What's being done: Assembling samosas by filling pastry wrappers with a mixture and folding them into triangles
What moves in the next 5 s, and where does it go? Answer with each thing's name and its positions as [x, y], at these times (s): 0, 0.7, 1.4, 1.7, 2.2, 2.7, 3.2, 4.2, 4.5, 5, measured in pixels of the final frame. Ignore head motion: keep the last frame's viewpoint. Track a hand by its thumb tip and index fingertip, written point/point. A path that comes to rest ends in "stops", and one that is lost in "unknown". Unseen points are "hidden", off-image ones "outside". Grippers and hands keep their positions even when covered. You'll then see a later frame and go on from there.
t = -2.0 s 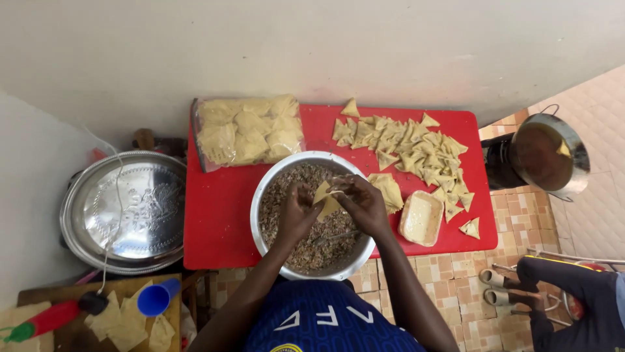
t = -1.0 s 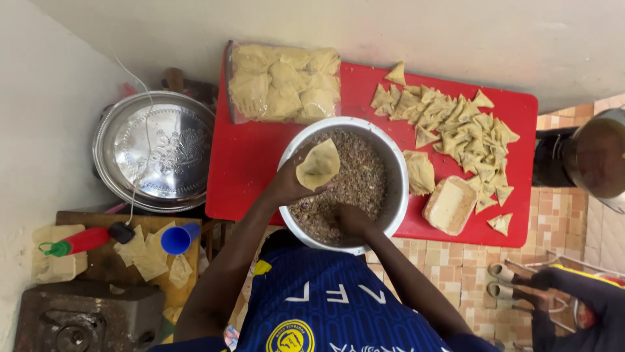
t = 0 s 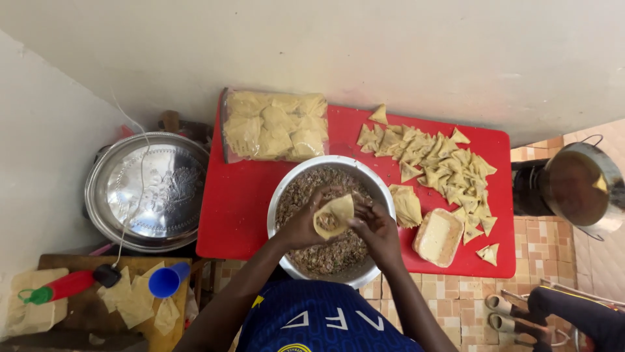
pastry wrapper (first samosa): [333, 216] [333, 208] [345, 217] [380, 221] [387, 212] [391, 219] [391, 203] [440, 126] [431, 127] [426, 131]
left hand: [336, 244]/[338, 192] [347, 230]/[346, 216] [368, 218]/[366, 224] [387, 222]/[385, 218] [396, 216]/[389, 207] [399, 225]/[401, 207] [387, 196]/[387, 191] [447, 129]/[446, 122] [448, 134]/[433, 128] [399, 194]/[396, 195]
right hand: [345, 222]/[353, 210] [349, 231]/[344, 202] [360, 231]/[363, 226] [394, 231]/[405, 226] [420, 255]/[428, 248] [446, 235]/[460, 241] [396, 222]/[408, 223] [476, 256]/[484, 245] [450, 238]/[454, 231] [427, 205]/[425, 200]

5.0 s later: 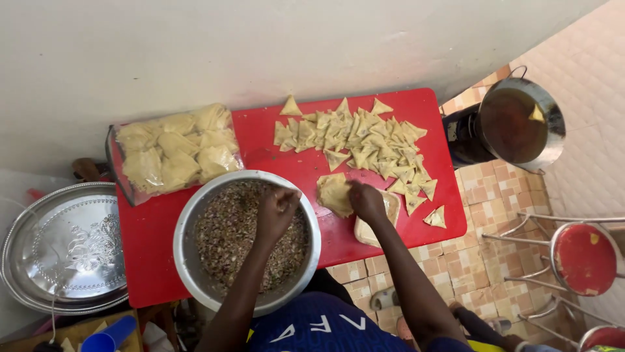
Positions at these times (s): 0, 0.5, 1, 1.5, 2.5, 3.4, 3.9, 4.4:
pastry wrapper (second samosa): [334, 193] [288, 213] [260, 222] [237, 243] [229, 226] [222, 250] [213, 255] [226, 259]
left hand: [299, 195]/[300, 196] [277, 212]/[286, 187] [272, 241]/[274, 217] [232, 245]/[234, 212] [238, 234]/[229, 223] [232, 255]/[230, 232] [246, 267]/[244, 242] [232, 280]/[237, 241]
right hand: [350, 191]/[348, 185] [321, 199]/[323, 189] [281, 211]/[281, 199] [246, 229]/[252, 212] [224, 241]/[248, 209] [230, 231]/[219, 222] [215, 258]/[204, 234] [211, 235]/[215, 224]

